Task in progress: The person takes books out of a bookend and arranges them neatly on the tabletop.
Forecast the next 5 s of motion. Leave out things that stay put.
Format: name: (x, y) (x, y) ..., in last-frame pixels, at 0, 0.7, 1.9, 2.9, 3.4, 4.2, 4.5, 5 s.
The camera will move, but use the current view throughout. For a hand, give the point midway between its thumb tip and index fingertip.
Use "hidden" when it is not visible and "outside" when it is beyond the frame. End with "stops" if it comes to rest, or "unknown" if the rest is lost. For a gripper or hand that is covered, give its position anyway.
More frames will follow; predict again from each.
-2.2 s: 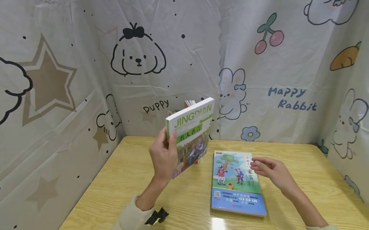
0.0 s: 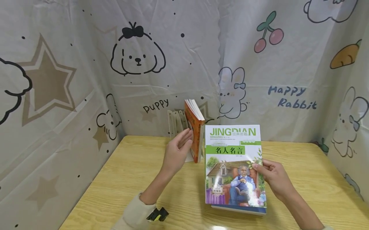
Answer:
green and white JINGDIAN book: (234, 166) (240, 172) (238, 176) (239, 179) stops
orange book: (194, 130) (194, 130) (194, 130) (194, 129) (194, 130) (188, 134) (189, 134) (196, 141)
left hand: (187, 133) (185, 133) (187, 135) (192, 122) (192, 122) (179, 121) (175, 120) (177, 123)
right hand: (249, 167) (247, 167) (246, 173) (251, 178) (254, 167) (248, 158) (245, 156) (237, 149)

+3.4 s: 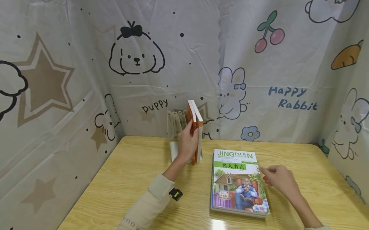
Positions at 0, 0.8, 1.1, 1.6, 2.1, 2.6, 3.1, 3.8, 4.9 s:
orange book: (193, 131) (187, 135) (187, 135) (195, 143) (211, 154) (218, 158) (231, 161) (239, 173) (238, 177)
left hand: (191, 123) (178, 122) (174, 121) (176, 124) (187, 129) (192, 130) (188, 128) (184, 128) (190, 128)
right hand: (254, 169) (248, 160) (245, 158) (237, 150) (226, 150) (232, 152) (244, 154) (250, 167) (248, 171)

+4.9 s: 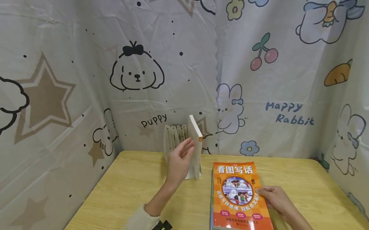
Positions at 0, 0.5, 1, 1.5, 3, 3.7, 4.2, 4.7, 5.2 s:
white book with cartoon house cover: (195, 146) (196, 146) (195, 145) (190, 146) (211, 162) (228, 174) (240, 182) (243, 187) (241, 190)
left hand: (189, 142) (194, 139) (193, 138) (188, 141) (189, 158) (203, 156) (195, 146) (191, 147) (190, 148)
right hand: (249, 186) (251, 190) (253, 192) (255, 180) (235, 160) (239, 167) (250, 174) (250, 178) (248, 181)

